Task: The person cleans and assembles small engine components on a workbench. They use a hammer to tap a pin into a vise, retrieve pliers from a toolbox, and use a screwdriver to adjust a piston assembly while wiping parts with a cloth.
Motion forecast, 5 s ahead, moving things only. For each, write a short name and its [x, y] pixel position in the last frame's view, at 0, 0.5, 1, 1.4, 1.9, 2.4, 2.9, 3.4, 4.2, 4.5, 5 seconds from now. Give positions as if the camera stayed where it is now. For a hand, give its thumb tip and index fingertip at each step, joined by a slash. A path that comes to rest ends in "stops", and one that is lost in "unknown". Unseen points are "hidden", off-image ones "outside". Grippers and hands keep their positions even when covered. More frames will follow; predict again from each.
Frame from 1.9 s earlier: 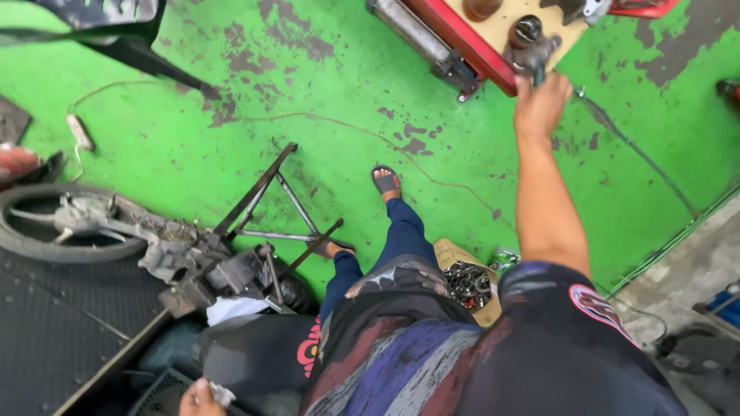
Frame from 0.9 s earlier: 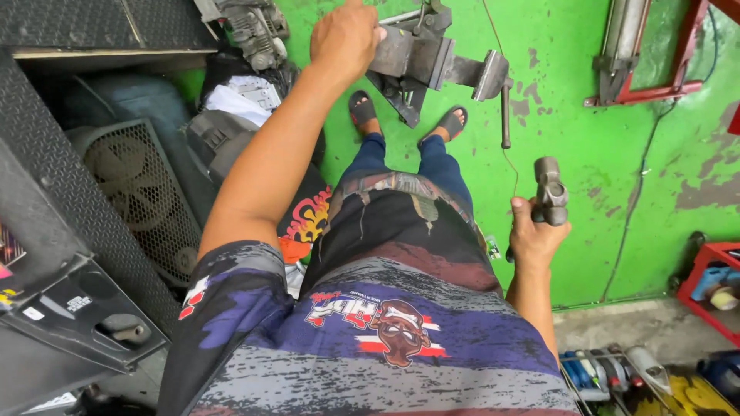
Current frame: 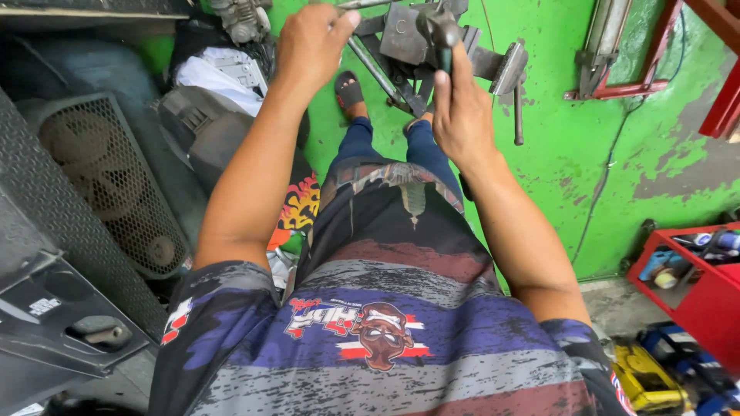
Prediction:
ball-peen hammer: [444, 58] [421, 46] [420, 42] [417, 58] [417, 59] [423, 55] [419, 54] [415, 57] [468, 74] [508, 132] [516, 160]
left hand: [353, 19]/[323, 42] [311, 84]/[292, 110] [315, 82]/[294, 108] [315, 84]/[295, 111] [311, 88]/[291, 115] [312, 87]/[292, 115] [316, 91]/[294, 117] [315, 92]/[294, 118] [383, 40]/[382, 20] [398, 33]/[399, 19] [436, 101]/[429, 97]
right hand: [441, 80]/[453, 41] [421, 60]/[432, 27] [420, 62]/[427, 30] [416, 66]/[425, 34] [415, 66]/[423, 36] [420, 62]/[433, 34] [416, 64]/[426, 40] [413, 63]/[423, 36] [460, 86]/[462, 59] [501, 138]/[503, 116] [485, 152]/[488, 152]

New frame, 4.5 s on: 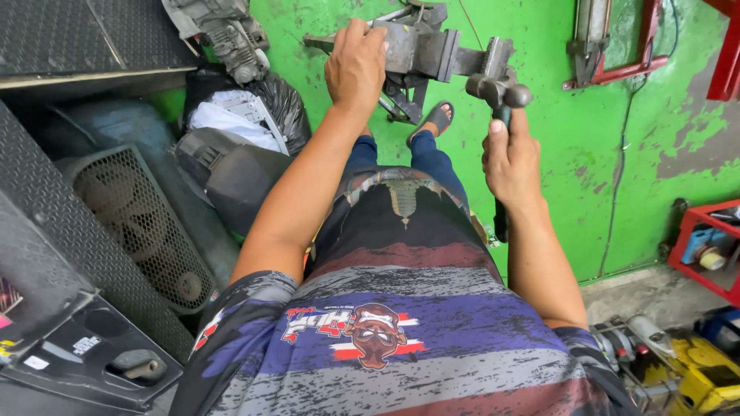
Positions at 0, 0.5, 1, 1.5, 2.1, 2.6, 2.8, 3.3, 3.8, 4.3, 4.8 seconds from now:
ball-peen hammer: [502, 116] [517, 141] [529, 170] [538, 192] [554, 185] [561, 179] [559, 180] [567, 187] [574, 194] [573, 169] [618, 169]
small white cloth: hidden [394, 93] [442, 174] [455, 195] [479, 201] [497, 199] [505, 181] [508, 197] [537, 185] [514, 176] [470, 150]
small wire circlip: hidden hidden [477, 167] [487, 185] [503, 186] [517, 187] hidden hidden hidden hidden [493, 83]
left hand: [384, 43]/[382, 30] [423, 93]/[416, 90] [491, 173]/[488, 177] [499, 202]/[495, 200] [518, 196]/[537, 184] [537, 206]/[554, 191] [535, 209]/[553, 201] [529, 204]/[557, 208] [538, 203]/[554, 205] [532, 151]/[540, 145] [475, 97]/[485, 81]
right hand: [495, 122]/[495, 102] [482, 138]/[485, 137] [460, 172]/[465, 146] [464, 195]/[472, 164] [484, 185]/[494, 161] [507, 184]/[506, 159] [505, 184]/[503, 160] [507, 191]/[511, 160] [509, 189]/[515, 160] [522, 158]/[529, 125] [596, 157]/[586, 143]

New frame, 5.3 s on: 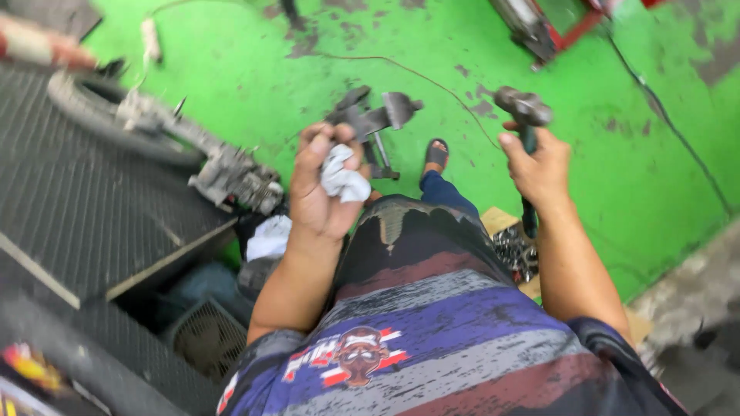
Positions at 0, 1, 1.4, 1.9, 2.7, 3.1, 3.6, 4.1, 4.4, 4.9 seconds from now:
ball-peen hammer: [528, 139] outside outside outside outside outside outside outside hidden hidden
small white cloth: [343, 174] [546, 30] outside outside outside outside outside outside outside outside
left hand: [325, 142]/[331, 131] [538, 3]/[531, 5] outside outside outside outside outside outside outside outside
right hand: [505, 137]/[507, 127] outside outside outside outside outside outside outside outside outside

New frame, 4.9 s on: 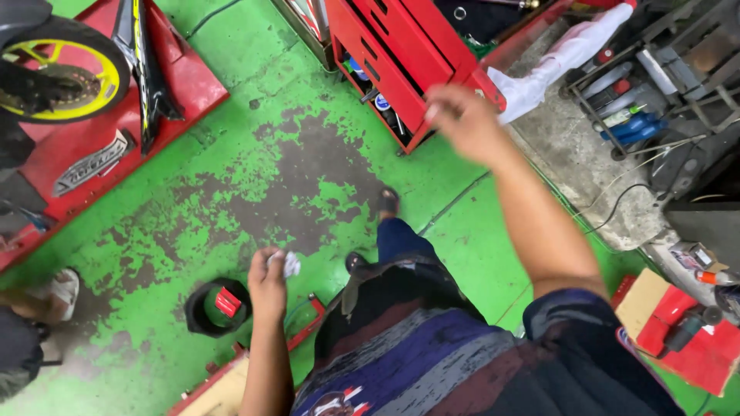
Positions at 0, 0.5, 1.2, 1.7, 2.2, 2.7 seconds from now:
small white cloth: [288, 263] [243, 187] [215, 78] [235, 87] [245, 72] [301, 48]
red-handled screwdriver: hidden hidden outside outside outside [292, 47]
left hand: [282, 255]/[283, 252] [224, 180]/[227, 185] [200, 64]/[203, 68] [224, 73]/[228, 79] [232, 59]/[233, 59] [290, 33]/[291, 34]
right hand: [431, 107]/[430, 92] outside outside outside [400, 1]/outside [314, 66]/[315, 48]

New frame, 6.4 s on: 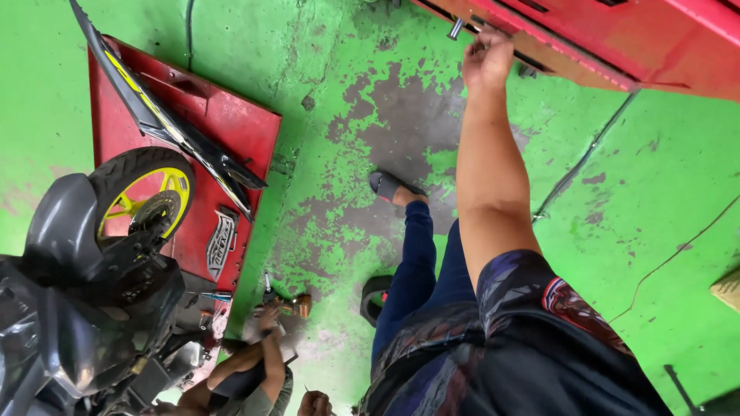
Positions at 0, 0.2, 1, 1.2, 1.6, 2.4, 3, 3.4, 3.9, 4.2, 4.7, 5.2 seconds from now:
small white cloth: hidden hidden hidden hidden hidden hidden outside [361, 402] [319, 371] outside outside outside
red-handled screwdriver: hidden [331, 403] [328, 409] [335, 404] [324, 393] [334, 365] [365, 411] [376, 397] [338, 379] outside outside outside
blue-handled needle-nose pliers: hidden hidden hidden hidden hidden hidden outside [438, 49] [356, 264] [330, 368] outside outside
red drawer of wrenches and hex keys: [509, 49] [497, 48] [492, 54] [508, 34] hidden hidden hidden hidden hidden hidden hidden hidden
red drawer of pliers and T-wrenches: [534, 17] [534, 17] [534, 17] [537, 7] [523, 23] [466, 132] [457, 95] stops
right hand: [478, 40]/[489, 29] [462, 65]/[472, 62] [460, 87]/[457, 83] [540, 9]/outside [555, 23]/[534, 16] [401, 176]/[409, 194] outside [446, 57]/[448, 77] [445, 297]/[452, 306] [378, 396]/[385, 374] outside outside

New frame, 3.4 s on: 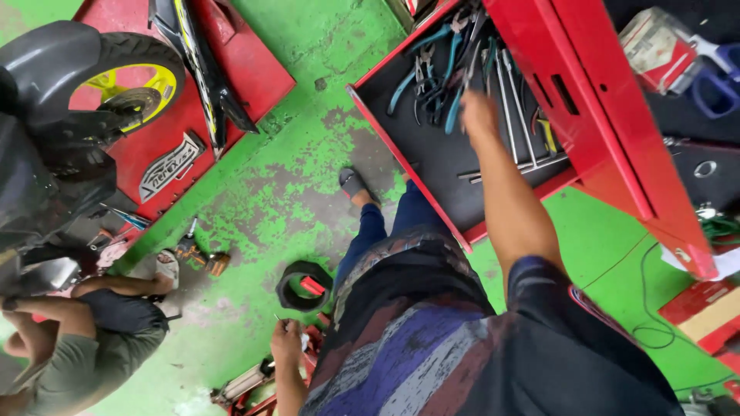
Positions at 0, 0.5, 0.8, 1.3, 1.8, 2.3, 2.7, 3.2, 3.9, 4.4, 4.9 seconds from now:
small white cloth: [296, 323] [305, 262] [294, 316] outside outside outside outside outside outside outside outside
red-handled screwdriver: [294, 337] [317, 273] [307, 322] outside outside outside outside outside outside outside outside
blue-handled needle-nose pliers: [462, 90] [432, 155] [367, 224] [325, 389] outside outside outside outside outside outside outside
left hand: [294, 323]/[298, 325] [296, 238]/[294, 237] [280, 295]/[275, 290] outside outside outside outside outside outside outside outside
right hand: [464, 98]/[460, 110] [474, 183]/[467, 197] [390, 250]/[397, 241] [343, 396]/[343, 381] outside outside outside outside outside outside outside

